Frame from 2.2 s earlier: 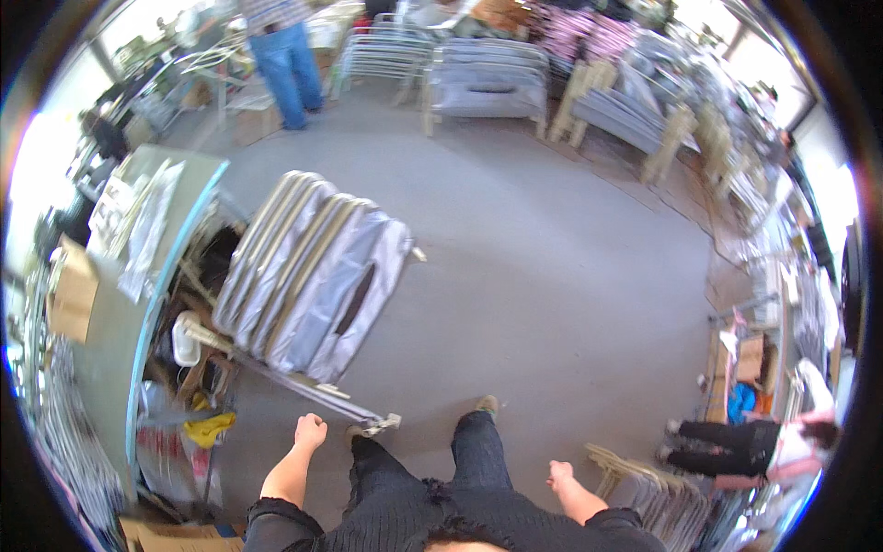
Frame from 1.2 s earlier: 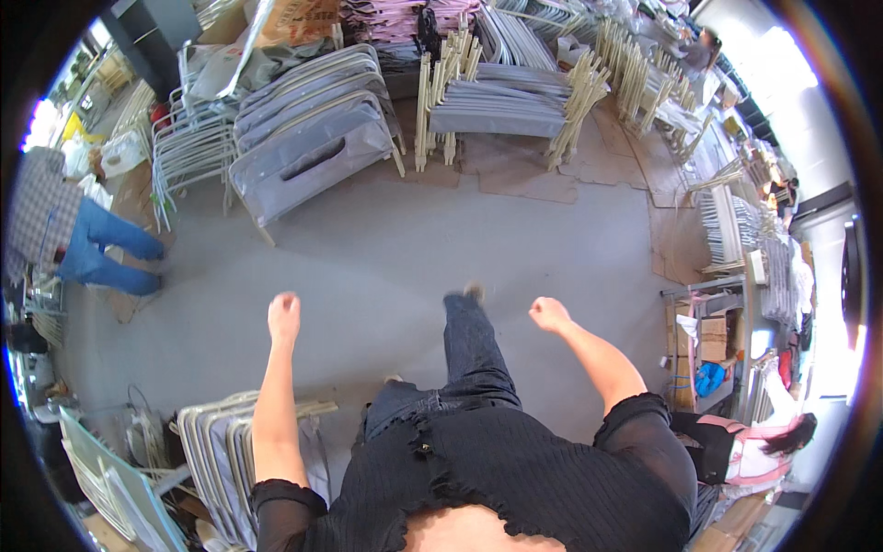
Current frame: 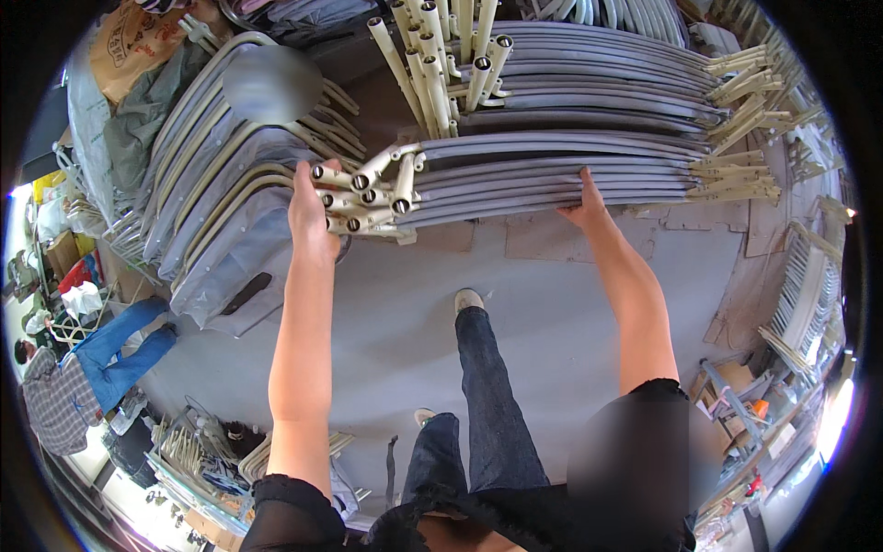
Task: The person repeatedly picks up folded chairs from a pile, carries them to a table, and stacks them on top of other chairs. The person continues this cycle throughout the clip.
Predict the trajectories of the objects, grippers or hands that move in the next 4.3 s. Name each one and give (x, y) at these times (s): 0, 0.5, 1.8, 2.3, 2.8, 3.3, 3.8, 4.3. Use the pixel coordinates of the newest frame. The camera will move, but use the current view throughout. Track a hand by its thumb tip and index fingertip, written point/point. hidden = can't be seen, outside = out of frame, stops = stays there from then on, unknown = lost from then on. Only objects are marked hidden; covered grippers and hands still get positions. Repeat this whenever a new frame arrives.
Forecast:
folded chair frame with cream tubes and grey fabric: (531, 206) (519, 204) (353, 449) (265, 491) (225, 473) (206, 454) (184, 449) (184, 454)
left hand: (304, 164)/(337, 162) (306, 123)/(326, 129) outside outside outside (261, 546)/(263, 535) (253, 526)/(251, 514) (249, 532)/(255, 526)
right hand: (583, 169)/(572, 181) (569, 186)/(558, 194) (338, 503)/(338, 503) (236, 486)/(241, 488) (200, 484)/(201, 485) (181, 466)/(184, 467) (164, 458)/(159, 457) (152, 442)/(152, 442)

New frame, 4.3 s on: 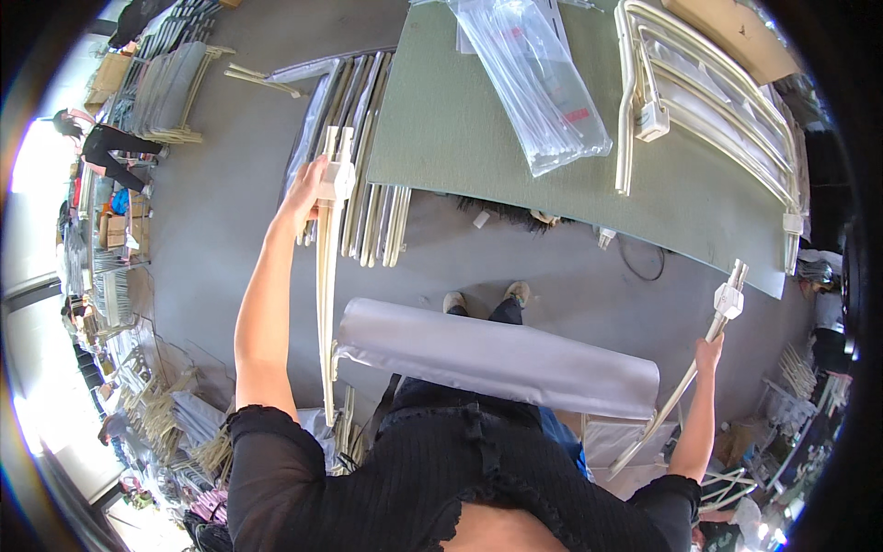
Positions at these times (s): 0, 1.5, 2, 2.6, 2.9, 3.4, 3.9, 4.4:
folded chair frame with cream tubes and grey fabric: (497, 359) (489, 369) (531, 384) (544, 384) (522, 380) (516, 380) (515, 382) (540, 383)
left hand: (323, 161)/(327, 170) (382, 190)/(372, 173) (348, 192)/(343, 176) (342, 193)/(338, 176) (347, 195)/(343, 181) (362, 191)/(351, 178) (358, 188)/(350, 175) (345, 187)/(343, 171)
right hand: (701, 341)/(717, 329) (688, 359)/(701, 345) (685, 347)/(696, 341) (688, 345)/(697, 341) (685, 340)/(699, 330) (694, 343)/(702, 339) (690, 345)/(705, 337) (687, 341)/(696, 338)

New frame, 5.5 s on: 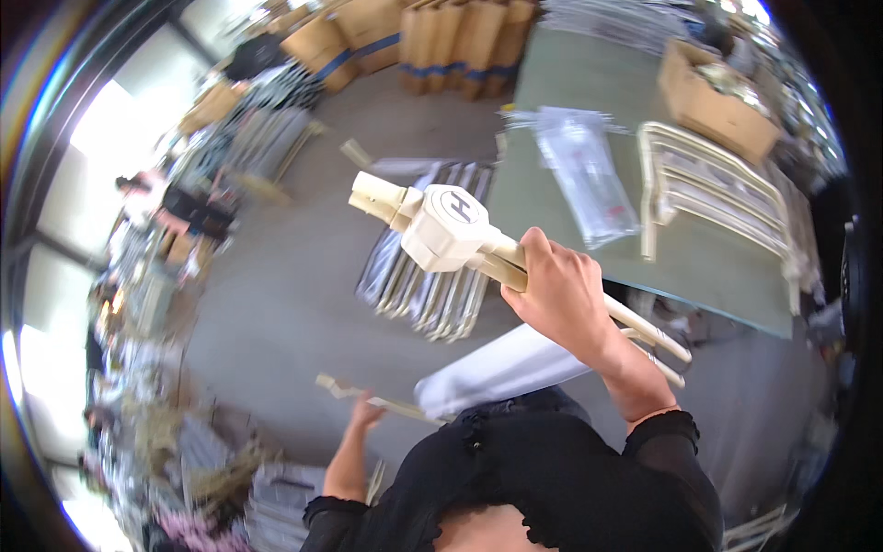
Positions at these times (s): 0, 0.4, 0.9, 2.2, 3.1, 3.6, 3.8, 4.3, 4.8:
folded chair frame with cream tubes and grey fabric: (504, 368) (512, 341) (405, 297) (321, 230) (377, 251) (385, 261) (395, 265) stops
left hand: (385, 408)/(368, 392) (482, 396)/(460, 364) (392, 352)/(369, 341) (307, 251)/(311, 263) (335, 316)/(337, 319) (219, 317)/(226, 312) (129, 326)/(129, 306) (119, 427)/(113, 407) (206, 470)/(210, 474)
right hand: (514, 278)/(536, 259) (465, 282)/(476, 258) (280, 200)/(286, 175) (283, 356)/(299, 366) (348, 331)/(353, 335) (377, 319)/(390, 322) (413, 309)/(423, 308) (273, 358)/(277, 357) (238, 392)/(241, 392)

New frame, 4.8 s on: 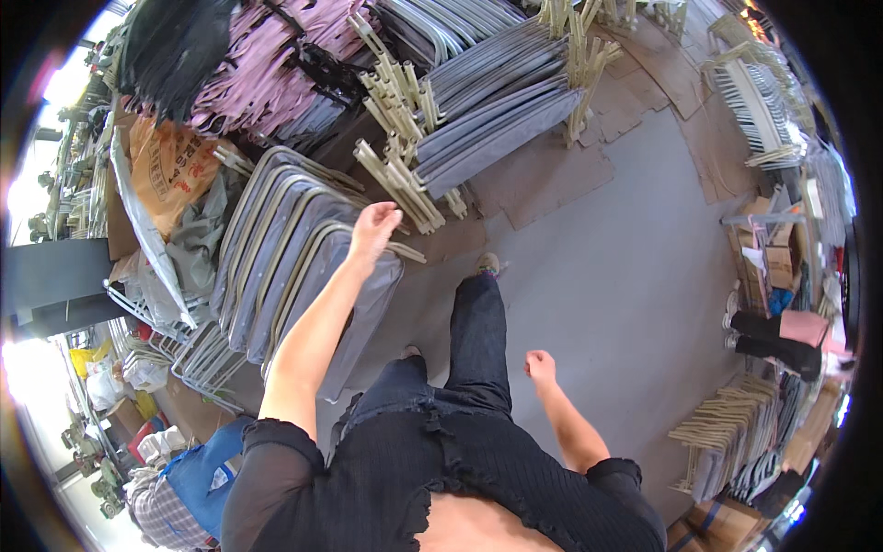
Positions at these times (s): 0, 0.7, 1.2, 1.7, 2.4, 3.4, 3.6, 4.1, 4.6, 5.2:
folded chair frame with cream tubes and grey fabric: (504, 144) (504, 144) (506, 132) (556, 195) (593, 228) (652, 335) (658, 427) outside outside outside
folded chair frame with cream tubes and grey fabric: hidden hidden hidden (500, 106) (500, 126) hidden hidden hidden hidden hidden
left hand: (399, 213)/(392, 203) (402, 186)/(386, 179) (424, 173)/(395, 162) (432, 158)/(405, 153) (402, 186)/(392, 193) (476, 263)/(450, 286) (518, 259)/(518, 283) (580, 467)/(572, 446) outside outside
right hand: (529, 354)/(526, 356) (489, 174)/(492, 185) (493, 154)/(493, 163) (559, 192)/(559, 209) (593, 236)/(588, 251) (618, 360)/(611, 356) (612, 432)/(604, 417) outside (316, 546)/(325, 540) outside

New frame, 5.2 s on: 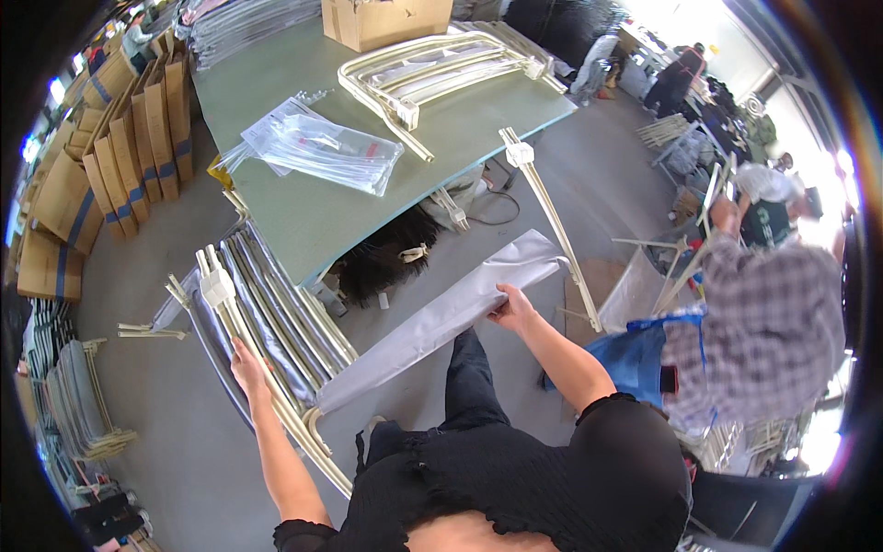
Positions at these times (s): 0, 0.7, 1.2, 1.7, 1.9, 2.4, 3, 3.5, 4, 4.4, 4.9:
folded chair frame with cream tubes and grey fabric: (441, 317) (480, 322) (476, 313) (490, 329) (509, 340) (508, 331) (522, 325) (525, 317) (528, 312) (455, 291) (419, 342)
left hand: (233, 337)/(254, 348) (296, 357)/(318, 373) (237, 334)/(263, 328) (261, 302)/(265, 312) (292, 306)/(288, 307) (298, 298)/(285, 298) (292, 312)/(285, 309) (276, 322)/(270, 319) (264, 323)/(265, 327) (259, 470)/(264, 464) (443, 379)/(405, 366)
right hand: (497, 284)/(489, 288) (553, 186)/(556, 183) (560, 172)/(559, 169) (573, 186)/(573, 184) (583, 199)/(584, 195) (583, 203)/(585, 201) (582, 206)/(584, 201) (574, 197)/(577, 197) (580, 182)/(583, 181) (496, 127)/(505, 107) (359, 273)/(359, 239)

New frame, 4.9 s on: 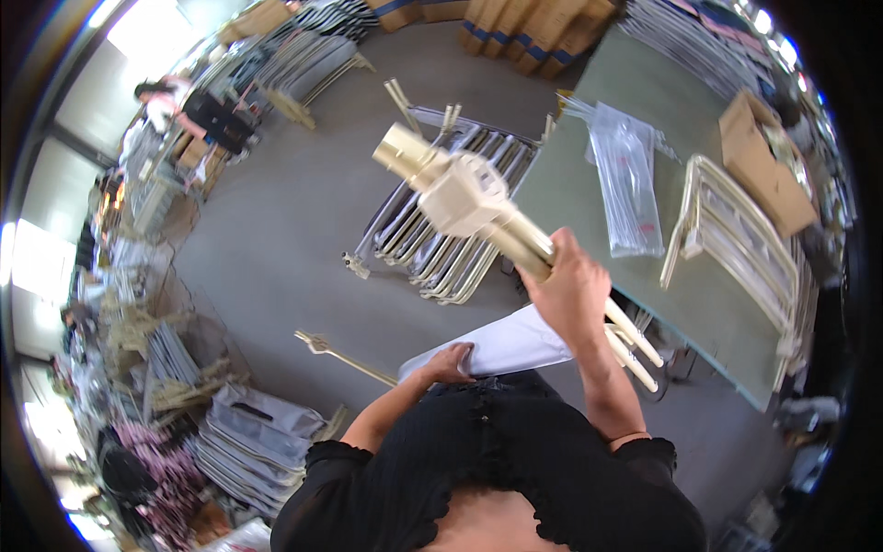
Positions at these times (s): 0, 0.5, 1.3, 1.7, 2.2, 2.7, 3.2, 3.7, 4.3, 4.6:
folded chair frame with cream tubes and grey fabric: (497, 348) (422, 290) (378, 221) (412, 229) (406, 216) (401, 211) (401, 211) hidden hidden hidden
left hand: (471, 381)/(472, 344) (369, 319)/(360, 314) (354, 222)/(349, 227) (387, 234)/(384, 232) (379, 257)/(373, 250) (347, 370)/(344, 373) (343, 431)/(358, 424) (209, 429)/(213, 428) (181, 376)/(178, 376) (171, 372)/(169, 374)
right hand: (527, 265)/(553, 252) (473, 102)/(496, 99) (425, 102)/(426, 102) (455, 125)/(457, 122) (448, 141)/(451, 134) (375, 243)/(368, 238) (270, 322)/(270, 322) (192, 361)/(195, 361) (189, 406)/(182, 398) (191, 397)/(189, 394)

